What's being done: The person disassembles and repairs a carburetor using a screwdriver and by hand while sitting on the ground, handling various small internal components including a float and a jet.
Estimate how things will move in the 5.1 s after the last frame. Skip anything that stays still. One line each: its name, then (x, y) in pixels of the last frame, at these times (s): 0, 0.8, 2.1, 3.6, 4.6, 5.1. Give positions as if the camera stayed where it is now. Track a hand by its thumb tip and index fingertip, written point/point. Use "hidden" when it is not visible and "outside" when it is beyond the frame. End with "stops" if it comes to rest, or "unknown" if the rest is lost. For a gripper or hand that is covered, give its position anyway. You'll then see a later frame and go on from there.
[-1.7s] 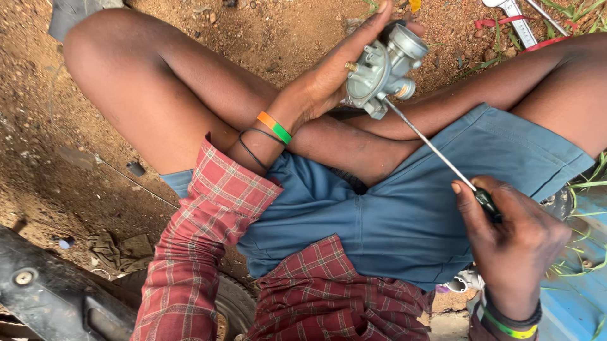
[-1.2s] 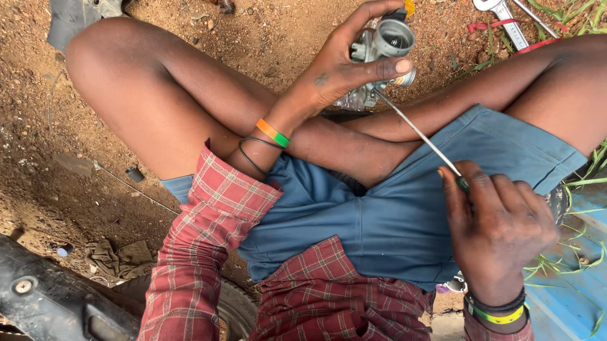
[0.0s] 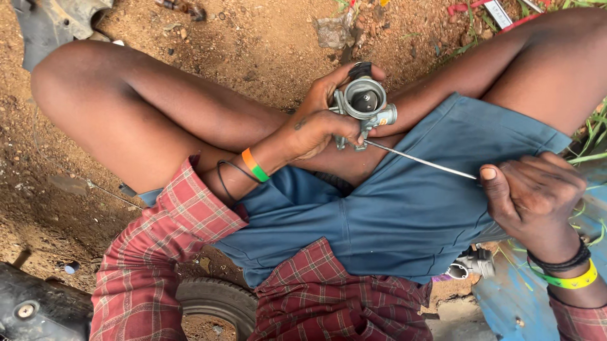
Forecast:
silver metal carburetor: (361, 109) (320, 45) (319, 43) (325, 55) (326, 58) (335, 67)
thin screwdriver with dark green handle: (446, 170) (393, 155) (310, 182) (335, 165) (344, 177) (345, 182)
left hand: (354, 134)/(380, 77) (322, 33)/outside outside (316, 9)/outside (304, 1)/outside (330, 26)/(354, 19)
right hand: (487, 164)/(500, 182) (395, 180)/(381, 173) (298, 206)/(289, 216) (334, 181)/(329, 147) (342, 192)/(337, 158) (340, 194)/(338, 158)

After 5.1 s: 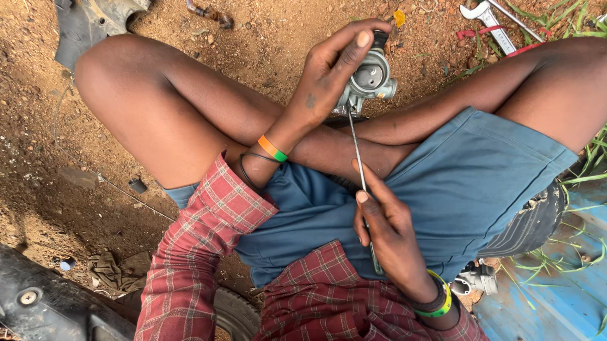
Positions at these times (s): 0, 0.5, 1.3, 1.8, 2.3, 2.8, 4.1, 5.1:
silver metal carburetor: (365, 78) (351, 70) (342, 44) (345, 52) outside outside outside outside
thin screwdriver with dark green handle: (363, 186) (361, 169) (359, 155) (358, 147) (413, 72) (292, 74) stops
left hand: (367, 40)/(386, 36) (323, 5)/(370, 12) outside (323, 2)/(344, 1) outside outside outside outside
right hand: (359, 196)/(357, 163) (363, 171)/(345, 147) (414, 158)/(400, 147) (358, 156)/(341, 154) (412, 81)/(423, 49) (392, 74)/(410, 42) outside outside

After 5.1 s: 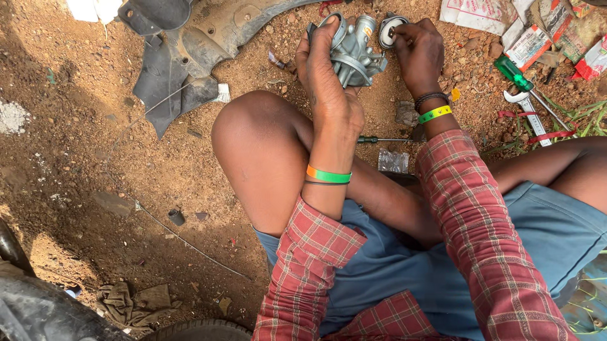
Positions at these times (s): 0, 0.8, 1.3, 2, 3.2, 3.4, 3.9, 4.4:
silver metal carburetor: (351, 51) (359, 56) (359, 52) (366, 58) (484, 151) (481, 148) (467, 134) (468, 131)
small metal jet screw: hidden (401, 37) (397, 37) (416, 42) (518, 99) (542, 112) (486, 129) (484, 130)
left hand: (327, 25)/(323, 21) (337, 29)/(333, 28) (336, 26)/(331, 23) (349, 26)/(344, 29) (493, 170)/(479, 133) (487, 154)/(476, 123) (483, 146)/(469, 94) (481, 143)/(474, 96)
right hand: (398, 39)/(397, 32) (405, 40)/(405, 29) (404, 39)/(407, 38) (417, 41)/(421, 43) (512, 114)/(505, 114) (561, 115)/(552, 116) (492, 133)/(492, 124) (494, 129)/(492, 120)

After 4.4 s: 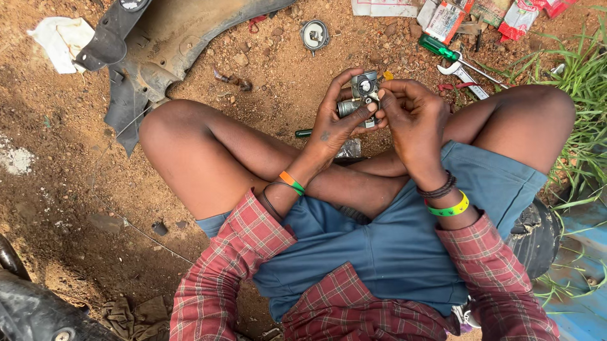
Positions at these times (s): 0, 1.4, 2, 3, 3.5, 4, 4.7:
silver metal carburetor: (362, 99) (363, 93) (366, 98) (366, 101) (363, 101) (324, 66) (253, 28)
small metal jet screw: (376, 96) (372, 100) (371, 102) (377, 98) (382, 90) (380, 77) hidden
left hand: (373, 107)/(361, 68) (357, 108)/(360, 66) (362, 111)/(363, 66) (369, 109)/(366, 69) (362, 105)/(360, 69) (320, 69)/(305, 35) (246, 31)/(222, 4)
right hand: (382, 93)/(381, 85) (375, 104)/(380, 90) (376, 102)/(379, 95) (380, 101)/(379, 94) (386, 93)/(386, 87) (387, 76)/(384, 73) (314, 60)/(313, 53)

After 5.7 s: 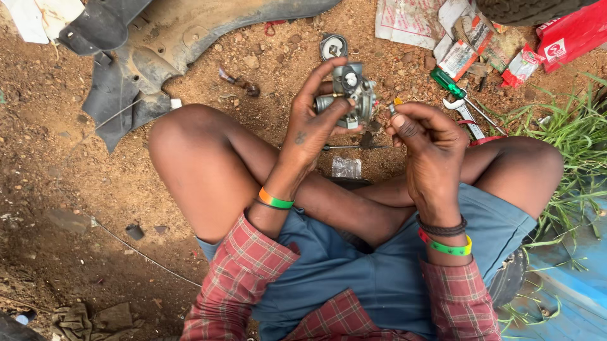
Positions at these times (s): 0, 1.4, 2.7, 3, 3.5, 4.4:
silver metal carburetor: (349, 95) (366, 114) (376, 125) stops
small metal jet screw: (392, 109) (375, 120) (388, 130) stops
left hand: (349, 101)/(343, 57) (371, 123)/(372, 82) (374, 133)/(382, 94) (375, 135)/(383, 95) (372, 135)/(385, 96) (369, 133)/(381, 96)
right hand: (397, 120)/(400, 106) (385, 123)/(384, 115) (393, 137)/(397, 127) (389, 137)/(394, 131) (387, 131)/(399, 141) (392, 133)/(401, 135)

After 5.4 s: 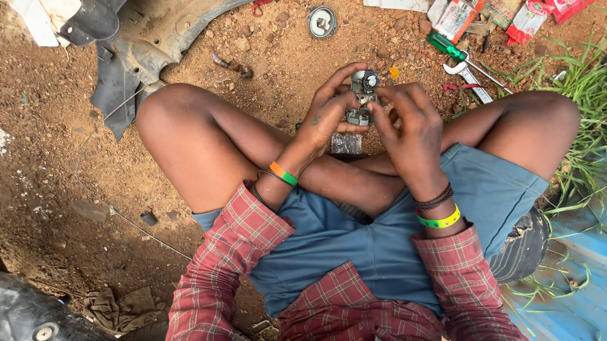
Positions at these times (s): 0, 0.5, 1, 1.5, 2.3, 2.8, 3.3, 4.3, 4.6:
left hand: (354, 101)/(365, 66) (351, 101)/(367, 65) (351, 102)/(367, 65) (352, 100)/(367, 66) (353, 102)/(368, 67) (356, 78)/(370, 69) (351, 76)/(365, 66) (356, 86)/(366, 64) (359, 90)/(369, 68)
right hand: (374, 108)/(381, 94) (373, 109)/(379, 99) (374, 108)/(384, 96) (378, 104)/(382, 96) (374, 109)/(378, 100) (363, 99)/(380, 98) (381, 110)/(387, 95) (370, 113)/(381, 88) (381, 104)/(385, 88)

